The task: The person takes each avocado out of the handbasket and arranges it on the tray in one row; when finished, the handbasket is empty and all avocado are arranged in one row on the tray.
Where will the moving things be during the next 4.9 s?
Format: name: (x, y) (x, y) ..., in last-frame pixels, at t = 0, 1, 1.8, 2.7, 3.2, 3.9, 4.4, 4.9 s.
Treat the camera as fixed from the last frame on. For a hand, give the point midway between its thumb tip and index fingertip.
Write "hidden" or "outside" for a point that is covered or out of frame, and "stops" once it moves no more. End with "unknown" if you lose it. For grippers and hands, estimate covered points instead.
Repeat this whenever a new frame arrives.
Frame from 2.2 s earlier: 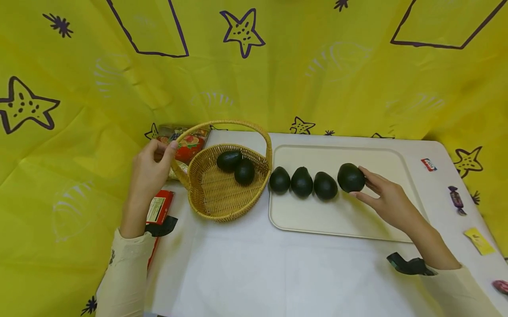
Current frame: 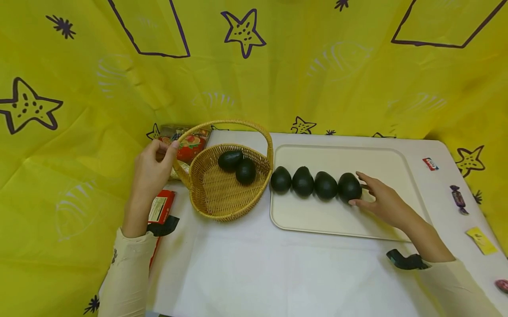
dark green avocado: (245, 172) (245, 172) (245, 172) (243, 172) (242, 172) (241, 170) (248, 170) (284, 174)
right hand: (357, 188) (320, 176) (242, 174) (247, 176) (246, 175) (243, 171) (251, 169) (289, 175)

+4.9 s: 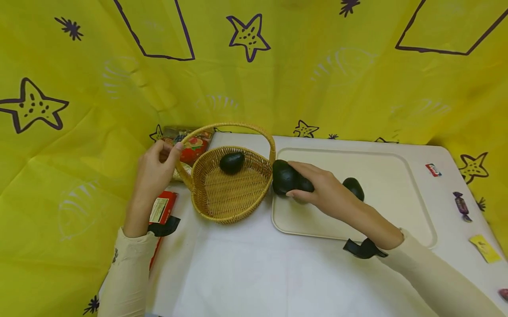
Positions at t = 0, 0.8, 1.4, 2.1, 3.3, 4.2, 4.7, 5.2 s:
dark green avocado: (286, 177) (383, 176) (378, 193) (375, 193) stops
right hand: (291, 179) (391, 179) (387, 194) (379, 195) (351, 184) (243, 182) (222, 168) (222, 165)

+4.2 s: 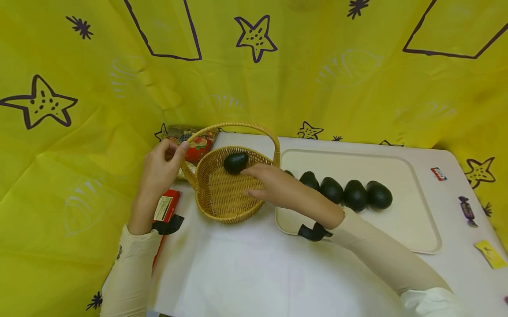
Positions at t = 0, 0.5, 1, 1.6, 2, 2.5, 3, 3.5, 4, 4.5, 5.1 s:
dark green avocado: (236, 163) (233, 164) (231, 164) (235, 173) (234, 174) (232, 179) (234, 177) (234, 178) (233, 178) (230, 172) (251, 177)
right hand: (247, 182) (226, 168) (226, 165) (233, 165) (236, 168) (238, 173) (236, 178) (234, 180) (235, 180) (231, 173) (257, 179)

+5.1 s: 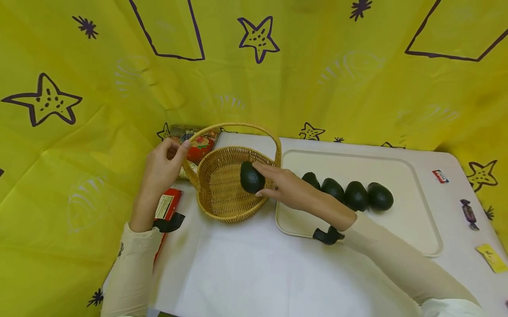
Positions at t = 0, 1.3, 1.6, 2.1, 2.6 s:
dark green avocado: (252, 177) (416, 191) (412, 196) (405, 196) (405, 197)
right hand: (258, 179) (424, 191) (418, 196) (410, 198) (411, 198)

